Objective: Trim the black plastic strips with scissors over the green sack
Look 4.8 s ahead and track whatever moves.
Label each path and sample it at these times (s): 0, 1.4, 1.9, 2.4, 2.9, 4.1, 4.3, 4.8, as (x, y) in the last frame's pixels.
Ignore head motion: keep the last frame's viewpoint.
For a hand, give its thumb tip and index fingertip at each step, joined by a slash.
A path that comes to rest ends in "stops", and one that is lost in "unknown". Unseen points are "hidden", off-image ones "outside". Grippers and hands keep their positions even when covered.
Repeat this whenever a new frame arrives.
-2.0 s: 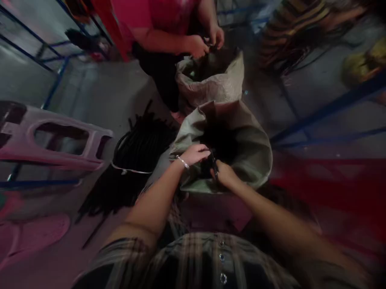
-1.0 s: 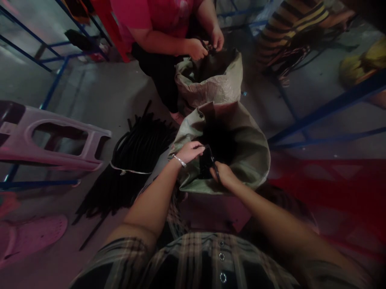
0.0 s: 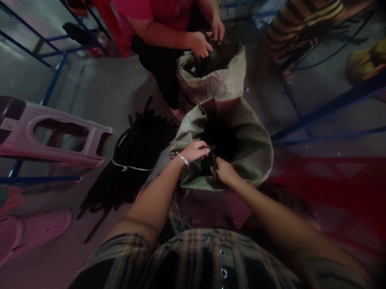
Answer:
black plastic strip: (204, 147) (201, 145) (180, 129) (186, 133) (198, 141) (204, 146) stops
left hand: (210, 151)/(209, 152) (205, 148)/(203, 152) (186, 133)/(179, 126) (189, 138)/(187, 138) (201, 145)/(201, 141) (210, 149)/(210, 149) stops

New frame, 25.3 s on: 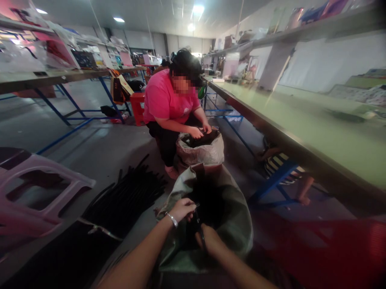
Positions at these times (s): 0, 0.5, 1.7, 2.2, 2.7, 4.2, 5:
black-handled scissors: (200, 226) (201, 228) (200, 231) (202, 230) (204, 227) (202, 228) (206, 222)
right hand: (197, 235)/(197, 234) (196, 233)/(195, 232) (199, 235)/(199, 240) (199, 233)/(200, 239) (200, 230)/(200, 237) (199, 230)/(199, 236) (202, 222)/(205, 228)

